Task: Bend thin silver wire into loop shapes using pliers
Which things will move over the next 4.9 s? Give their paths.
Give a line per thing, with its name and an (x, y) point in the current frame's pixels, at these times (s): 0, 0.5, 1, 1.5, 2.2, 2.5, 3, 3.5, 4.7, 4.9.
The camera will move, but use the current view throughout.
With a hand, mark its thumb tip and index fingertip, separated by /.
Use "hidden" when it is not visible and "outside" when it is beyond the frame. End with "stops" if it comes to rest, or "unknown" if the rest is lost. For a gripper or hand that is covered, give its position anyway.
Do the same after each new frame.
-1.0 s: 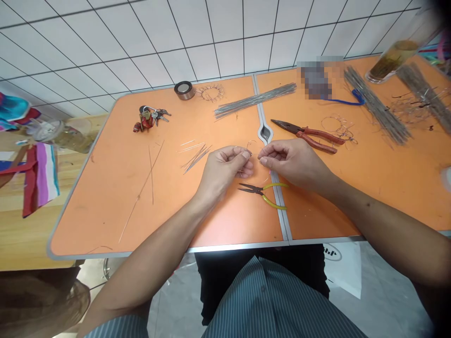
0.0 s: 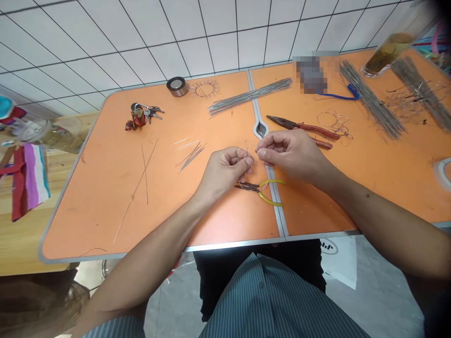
thin silver looped wire: (254, 169) (256, 179) (257, 180) (257, 179) (251, 173) (225, 161) (211, 153) (211, 156) (220, 169) (220, 172)
yellow-handled small pliers: (258, 189) (258, 189) (258, 189) (258, 189) (258, 189) (258, 188) (264, 183) (266, 162) (265, 156) (265, 158)
left hand: (257, 159)/(252, 165) (263, 167)/(254, 173) (263, 166)/(254, 173) (262, 165)/(254, 173) (253, 148)/(247, 155) (224, 128)/(223, 135) (207, 118)/(209, 125) (211, 121)/(213, 129) (231, 136)/(226, 142) (233, 140)/(228, 146)
right hand: (254, 155)/(260, 156) (260, 167)/(261, 162) (256, 165)/(261, 159) (255, 164)/(261, 158) (256, 156)/(260, 155) (267, 192)/(270, 178) (274, 185)/(273, 186) (272, 152)/(280, 163) (263, 158)/(266, 160) (262, 160)/(269, 158)

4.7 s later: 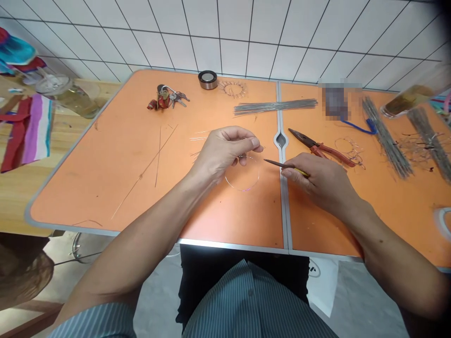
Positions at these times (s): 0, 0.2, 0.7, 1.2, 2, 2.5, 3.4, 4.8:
thin silver looped wire: (243, 169) (243, 172) (243, 171) (245, 173) (245, 173) (246, 173) (247, 173) (252, 173)
yellow-handled small pliers: (289, 167) (289, 168) (287, 170) (286, 172) (284, 175) (283, 175) (283, 175) (287, 180)
left hand: (263, 140)/(256, 145) (264, 144)/(256, 149) (267, 147)/(258, 152) (267, 150)/(258, 154) (268, 152)/(258, 155) (268, 153)/(259, 155) (272, 153)/(260, 155) (278, 156)/(266, 159)
right hand: (284, 168)/(283, 171) (283, 169)/(286, 169) (280, 171)/(283, 173) (279, 174)/(284, 177) (278, 176)/(287, 183) (279, 175)/(287, 183) (279, 175)/(288, 185) (279, 173)/(293, 198)

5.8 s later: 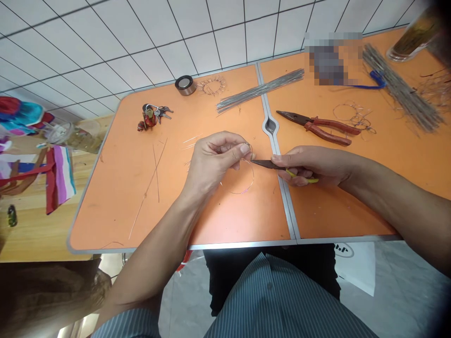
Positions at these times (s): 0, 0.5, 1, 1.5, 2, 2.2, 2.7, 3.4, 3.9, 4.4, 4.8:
thin silver looped wire: (237, 170) (236, 164) (230, 169) (230, 169) (249, 160) (252, 165) (247, 153) (245, 150) (250, 154) (259, 164) (260, 165)
yellow-handled small pliers: (280, 166) (280, 155) (282, 158) (281, 159) (275, 162) stops
left hand: (258, 144)/(249, 150) (241, 133)/(234, 137) (226, 134)/(224, 137) (227, 134)/(225, 138) (249, 136)/(243, 141) (254, 138)/(249, 146) (240, 126)/(234, 138) (236, 124)/(233, 135) (244, 131)/(240, 139) (257, 142)/(253, 148) (258, 141)/(251, 148)
right hand: (268, 152)/(297, 178) (274, 154)/(287, 171) (279, 158)/(290, 160) (279, 159)/(288, 162) (267, 161)/(269, 166) (265, 161)/(267, 166) (264, 147)/(271, 160) (260, 159)/(265, 162) (265, 152)/(272, 156) (265, 152)/(267, 155) (264, 152)/(263, 153)

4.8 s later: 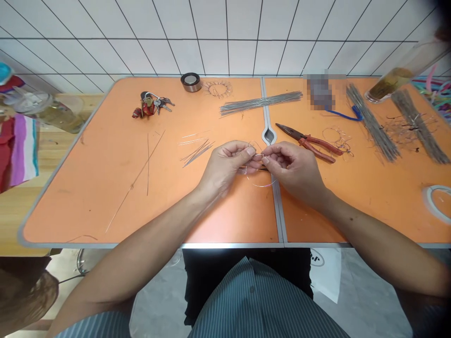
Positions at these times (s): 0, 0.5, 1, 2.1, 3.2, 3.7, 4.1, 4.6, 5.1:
thin silver looped wire: (259, 169) (258, 170) (264, 172) (262, 181) (259, 174) (257, 172) (255, 163) stops
left hand: (262, 147)/(253, 153) (261, 147)/(254, 153) (266, 155)/(260, 161) (265, 173)/(262, 172) (261, 164)/(255, 169) (259, 163)/(258, 165) (251, 152)/(252, 153) (254, 148)/(256, 152) (257, 145)/(257, 146)
right hand: (264, 158)/(262, 159) (264, 159)/(257, 156) (266, 157)/(264, 158) (262, 166)/(270, 167) (257, 158)/(259, 157) (255, 155)/(259, 154) (260, 149)/(261, 144) (258, 151)/(259, 153) (259, 151)/(263, 153)

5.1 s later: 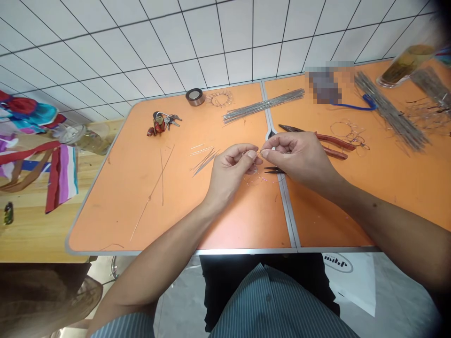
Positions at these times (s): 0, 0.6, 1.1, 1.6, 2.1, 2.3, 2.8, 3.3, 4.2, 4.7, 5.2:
left hand: (258, 150)/(258, 151) (253, 146)/(252, 156) (252, 144)/(249, 159) (258, 149)/(255, 158) (262, 153)/(258, 160) (261, 153)/(258, 161) (264, 153)/(258, 161) (255, 146)/(259, 149) (257, 142)/(260, 150) (264, 150)/(256, 160) (260, 150)/(255, 160)
right hand: (261, 155)/(265, 157) (262, 154)/(260, 158) (263, 154)/(253, 158) (261, 155)/(263, 160) (262, 154)/(264, 159) (261, 155)/(263, 160) (260, 156)/(262, 159) (263, 153)/(266, 156) (259, 156)/(266, 156) (259, 157)/(262, 161) (260, 156)/(264, 159)

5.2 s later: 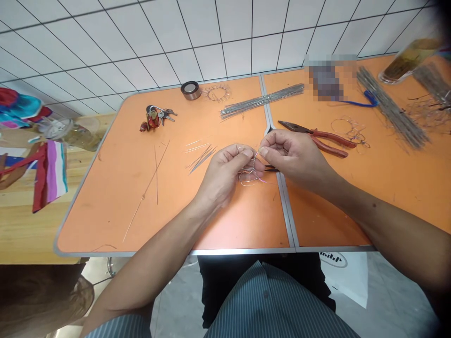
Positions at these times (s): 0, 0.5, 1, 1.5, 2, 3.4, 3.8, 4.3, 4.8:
thin silver looped wire: (254, 169) (253, 171) (257, 170) (260, 170) (261, 171) (253, 159) (251, 159) (252, 159) (248, 154)
red-handled long-nose pliers: (311, 133) (311, 133) (311, 133) (311, 133) (311, 133) (311, 133) (312, 135) (328, 116) (293, 153)
left hand: (259, 147)/(254, 157) (260, 151)/(252, 158) (258, 150)/(252, 156) (254, 150)/(251, 157) (253, 148)/(250, 158) (242, 140)/(236, 149) (241, 138)/(236, 148) (241, 136)/(236, 146) (236, 133)/(232, 142)
right hand: (259, 153)/(264, 157) (259, 154)/(262, 157) (254, 155)/(258, 158) (257, 155)/(258, 159) (256, 155)/(257, 160) (295, 169)/(290, 162) (314, 142)/(316, 136) (327, 128)/(323, 123) (299, 157)/(286, 151)

